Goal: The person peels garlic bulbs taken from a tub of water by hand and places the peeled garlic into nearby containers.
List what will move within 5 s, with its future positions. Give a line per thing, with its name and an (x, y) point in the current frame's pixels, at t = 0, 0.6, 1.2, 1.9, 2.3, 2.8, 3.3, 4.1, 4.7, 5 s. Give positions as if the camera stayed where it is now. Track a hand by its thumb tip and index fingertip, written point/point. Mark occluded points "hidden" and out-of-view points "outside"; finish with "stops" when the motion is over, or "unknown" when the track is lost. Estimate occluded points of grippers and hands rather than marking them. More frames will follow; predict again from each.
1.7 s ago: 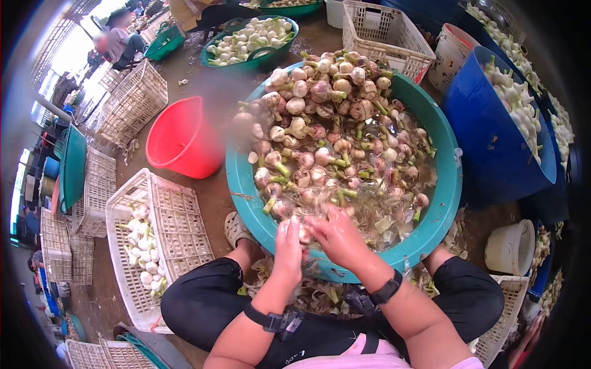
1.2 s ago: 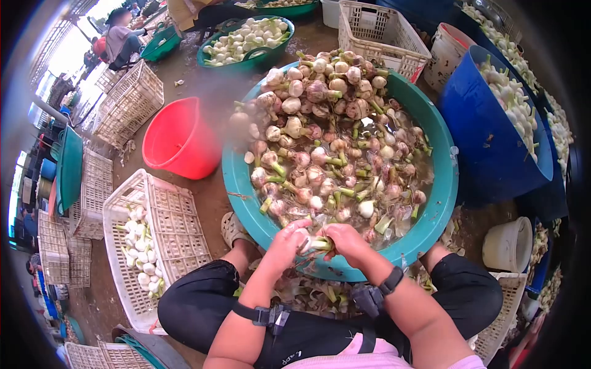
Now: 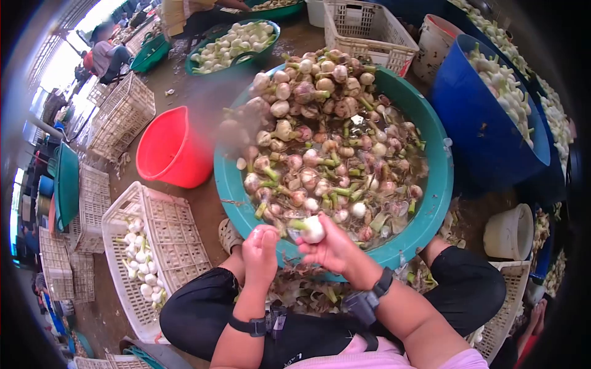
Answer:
garlic bulb with green stem: (358, 210) (350, 214) (306, 243) (268, 230) (320, 235) hidden hidden hidden hidden hidden
garlic bulb with green stem: hidden hidden hidden hidden hidden hidden (300, 241) (268, 220) (433, 150) hidden
left hand: (273, 227)/(276, 230) (308, 229)/(297, 220) (300, 227)/(306, 225) (249, 223)/(262, 223) (273, 224)/(282, 225) (289, 220)/(292, 220) (296, 226)/(303, 228) (251, 221)/(259, 223) (257, 223)/(256, 215) (285, 230)/(278, 214)
right hand: (322, 213)/(303, 223) (355, 212)/(363, 211) (317, 234)/(309, 245) (365, 231)/(347, 231) (331, 210)/(312, 222) (344, 211)/(355, 213) (308, 243)/(312, 247) (371, 222)/(349, 214) (429, 151)/(398, 144) (369, 195)/(369, 202)

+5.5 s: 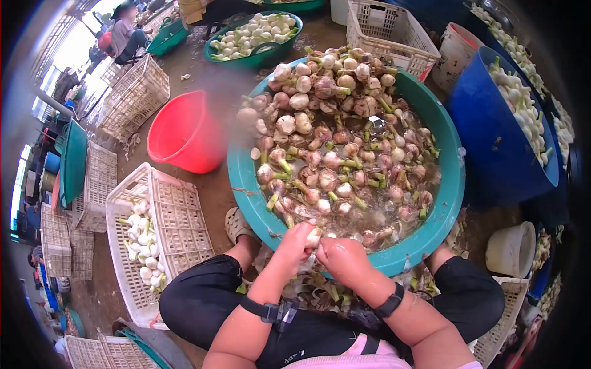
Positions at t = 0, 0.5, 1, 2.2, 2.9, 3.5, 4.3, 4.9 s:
garlic bulb with green stem: (312, 238) (330, 242) (259, 227) hidden hidden hidden hidden hidden
garlic bulb with green stem: hidden hidden hidden (304, 220) (308, 230) (304, 222) (297, 245) (273, 226)
left hand: (310, 218)/(315, 230) (322, 241)/(329, 220) (245, 217)/(258, 218) (294, 206)/(304, 209) (317, 236)/(316, 229) (302, 226)/(304, 214) (306, 252)/(303, 233) (257, 213)/(254, 213)
right hand: (322, 245)/(327, 246) (331, 225)/(326, 231) (382, 217)/(364, 214) (315, 226)/(318, 228) (321, 227)/(318, 234) (340, 218)/(329, 226) (305, 252)/(305, 244) (314, 289)/(314, 283)

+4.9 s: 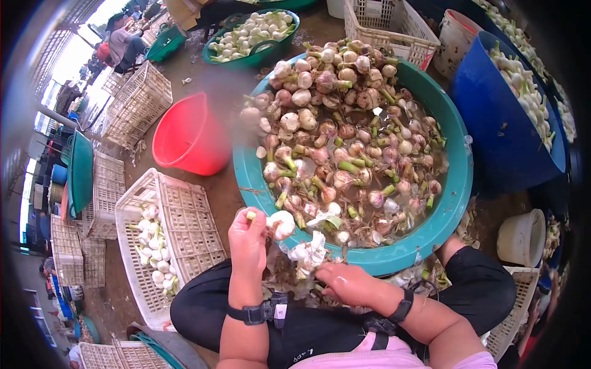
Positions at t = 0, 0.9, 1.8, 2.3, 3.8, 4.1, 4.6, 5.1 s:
garlic bulb with green stem: (280, 224) (274, 231) (269, 232) hidden hidden hidden hidden hidden
garlic bulb with green stem: hidden hidden hidden hidden (334, 229) (334, 237) (360, 235) (297, 208)
left hand: (264, 212)/(261, 212) (254, 223)/(248, 234) (257, 235)/(247, 241) (175, 236)/(181, 230) (329, 212)/(332, 219) (326, 213)/(329, 217) (349, 250)/(355, 222) (282, 204)/(292, 206)
right hand: (325, 285)/(324, 280) (287, 246)/(297, 245) (293, 237)/(298, 240) (380, 193)/(384, 191) (340, 238)/(345, 236) (338, 228)/(338, 236) (360, 213)/(350, 218) (419, 210)/(409, 211)

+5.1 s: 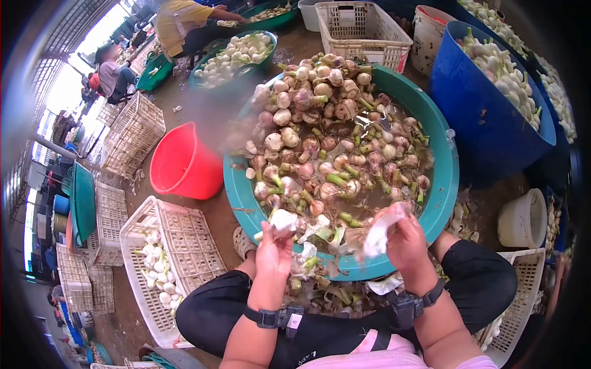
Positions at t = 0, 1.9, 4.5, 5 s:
left hand: (268, 220)/(278, 221) (303, 221)/(305, 225) (265, 227)/(284, 225) (312, 224)/(318, 229)
right hand: (391, 211)/(381, 213) (366, 218)/(364, 215) (381, 168)/(355, 176) (358, 209)/(363, 215)

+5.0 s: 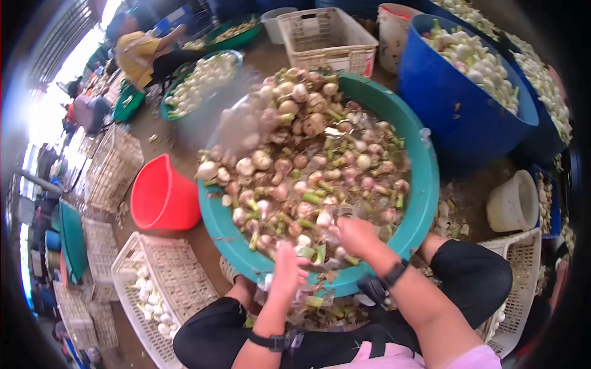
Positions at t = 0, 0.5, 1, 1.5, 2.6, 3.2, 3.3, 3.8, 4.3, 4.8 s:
small garlic bulb with green stem: hidden (304, 262) (309, 265) (280, 258) (268, 267) (252, 270) (218, 275) hidden hidden hidden
left hand: (288, 249)/(295, 252) (297, 256)/(305, 257) (311, 274)/(307, 252) (267, 257)/(267, 253) (265, 265)/(261, 273) (235, 264)/(238, 269) (203, 271)/(208, 274) (278, 249)/(273, 247) (286, 252)/(296, 250) (291, 269)/(291, 254)
right hand: (334, 227)/(341, 231) (307, 265)/(313, 272) (312, 254)/(314, 262) (330, 263)/(322, 265) (278, 272)/(288, 272) (297, 258)/(300, 263) (309, 251)/(308, 255) (317, 250)/(324, 255) (309, 259)/(304, 270) (300, 253)/(296, 258)

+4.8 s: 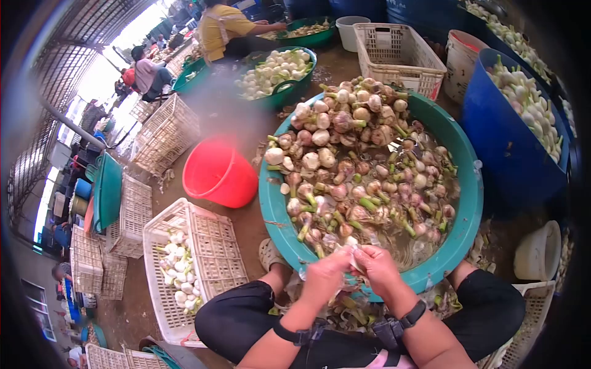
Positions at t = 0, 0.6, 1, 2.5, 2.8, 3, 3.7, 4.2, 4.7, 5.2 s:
garlic bulb with green stem: (354, 260) (365, 241) (364, 241) (325, 266) (272, 257) (169, 275) hidden hidden hidden hidden
garlic bulb with green stem: hidden hidden hidden hidden hidden hidden (341, 263) (350, 271) (351, 260) (303, 252)
left hand: (344, 262)/(348, 248) (340, 252)/(336, 238) (339, 246)/(332, 236) (318, 243)/(323, 247) (254, 245)/(262, 247) (132, 287)/(130, 284) (335, 248)/(343, 255) (352, 279)/(349, 245) (349, 269)/(349, 245) (289, 244)/(300, 245)
right hand: (356, 249)/(350, 253) (383, 233)/(379, 234) (359, 244)/(366, 237) (334, 252)/(333, 254) (347, 283)/(345, 272) (402, 224)/(409, 222) (351, 273)/(357, 273) (370, 251)/(363, 256) (363, 249)/(356, 249) (396, 234)/(388, 231)

